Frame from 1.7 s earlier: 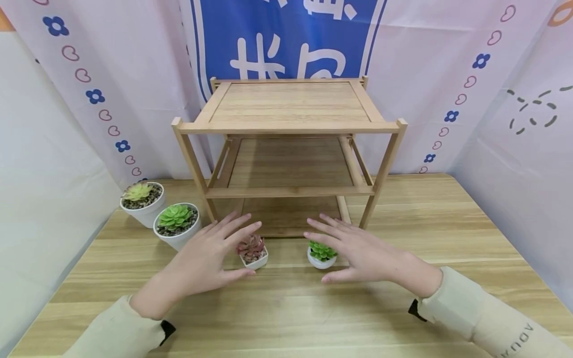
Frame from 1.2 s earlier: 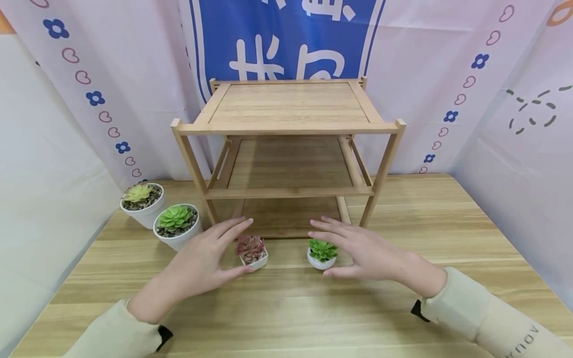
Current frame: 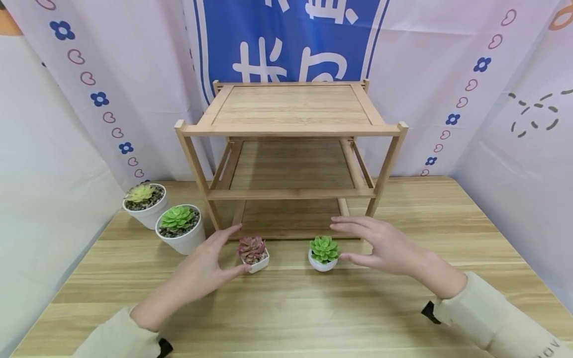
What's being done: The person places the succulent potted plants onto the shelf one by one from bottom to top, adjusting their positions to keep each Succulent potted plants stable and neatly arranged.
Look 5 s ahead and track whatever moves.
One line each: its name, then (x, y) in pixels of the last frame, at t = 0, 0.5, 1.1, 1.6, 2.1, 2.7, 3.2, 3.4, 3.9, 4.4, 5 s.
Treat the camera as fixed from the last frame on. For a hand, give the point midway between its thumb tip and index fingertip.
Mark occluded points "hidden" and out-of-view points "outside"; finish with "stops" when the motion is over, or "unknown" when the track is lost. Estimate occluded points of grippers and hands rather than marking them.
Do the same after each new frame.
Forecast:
left hand: (238, 244) (238, 246) (241, 251) (242, 254) (243, 255) stops
right hand: (328, 240) (339, 230) (356, 213) (376, 197) (393, 176) (388, 154) (382, 144) stops

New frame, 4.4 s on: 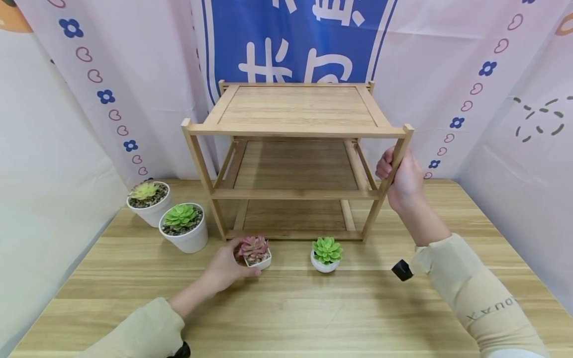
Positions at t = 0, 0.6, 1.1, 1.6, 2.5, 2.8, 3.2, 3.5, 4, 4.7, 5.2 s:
red succulent in small square white pot: (256, 253) (258, 251) (262, 242) (267, 236) (281, 226) (285, 225) (294, 223) (299, 220) (306, 217) (317, 215) (322, 213)
left hand: (247, 256) (249, 255) (253, 245) (257, 240) (272, 229) (277, 227) (284, 225) (291, 222) (299, 219) (308, 215) (314, 211)

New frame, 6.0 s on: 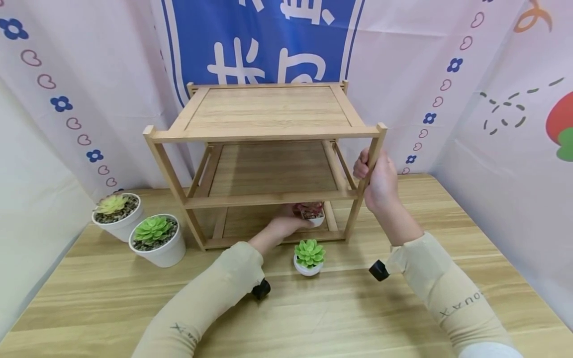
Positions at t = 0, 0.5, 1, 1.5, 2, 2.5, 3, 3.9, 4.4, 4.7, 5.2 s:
left hand: (305, 214) (309, 216) (310, 216) (312, 217) (314, 218) (308, 211) (295, 209) (289, 218) (287, 228) (288, 235) (292, 244)

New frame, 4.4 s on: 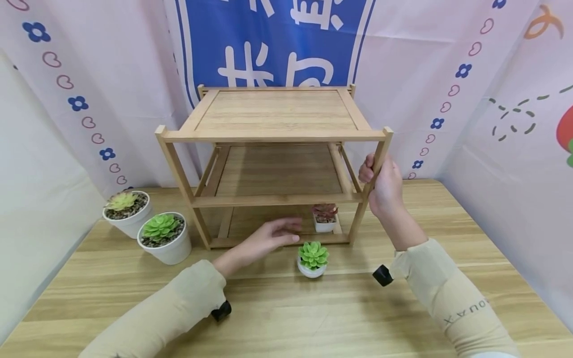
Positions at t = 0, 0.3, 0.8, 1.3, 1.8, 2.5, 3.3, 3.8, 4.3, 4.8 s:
green succulent in small round white pot: (312, 260) (312, 260) (312, 260) (312, 260) (313, 259) (313, 259) (310, 255) (303, 247) (294, 243) (284, 240)
left hand: (292, 229) (293, 236) (296, 245) (300, 254) (304, 259) (304, 260) (302, 256) (295, 249) (286, 245) (277, 242)

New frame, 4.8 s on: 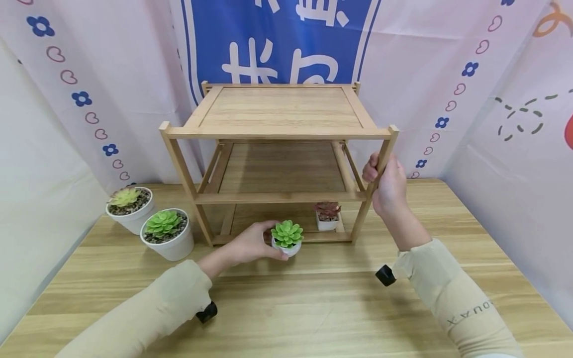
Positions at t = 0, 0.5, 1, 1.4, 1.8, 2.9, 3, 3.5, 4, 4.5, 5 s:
green succulent in small round white pot: (286, 238) (279, 236) (270, 232) (262, 228) (257, 222) (255, 216) (254, 216) (252, 215) (249, 214) stops
left hand: (279, 240) (271, 239) (260, 236) (252, 231) (248, 224) (245, 217) (245, 216) (241, 216) stops

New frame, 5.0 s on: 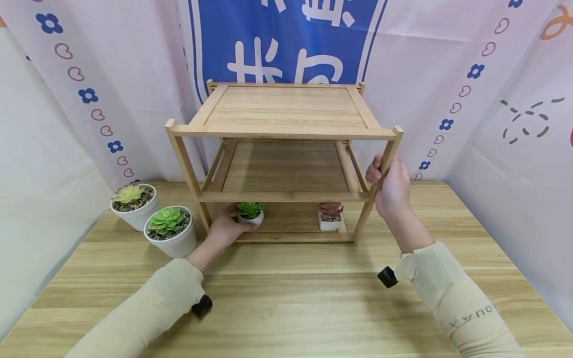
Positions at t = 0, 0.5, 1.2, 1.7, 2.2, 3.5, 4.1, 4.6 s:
left hand: (241, 213) (238, 212) (231, 215) (229, 218) (232, 224) (223, 238) (201, 239) (175, 230)

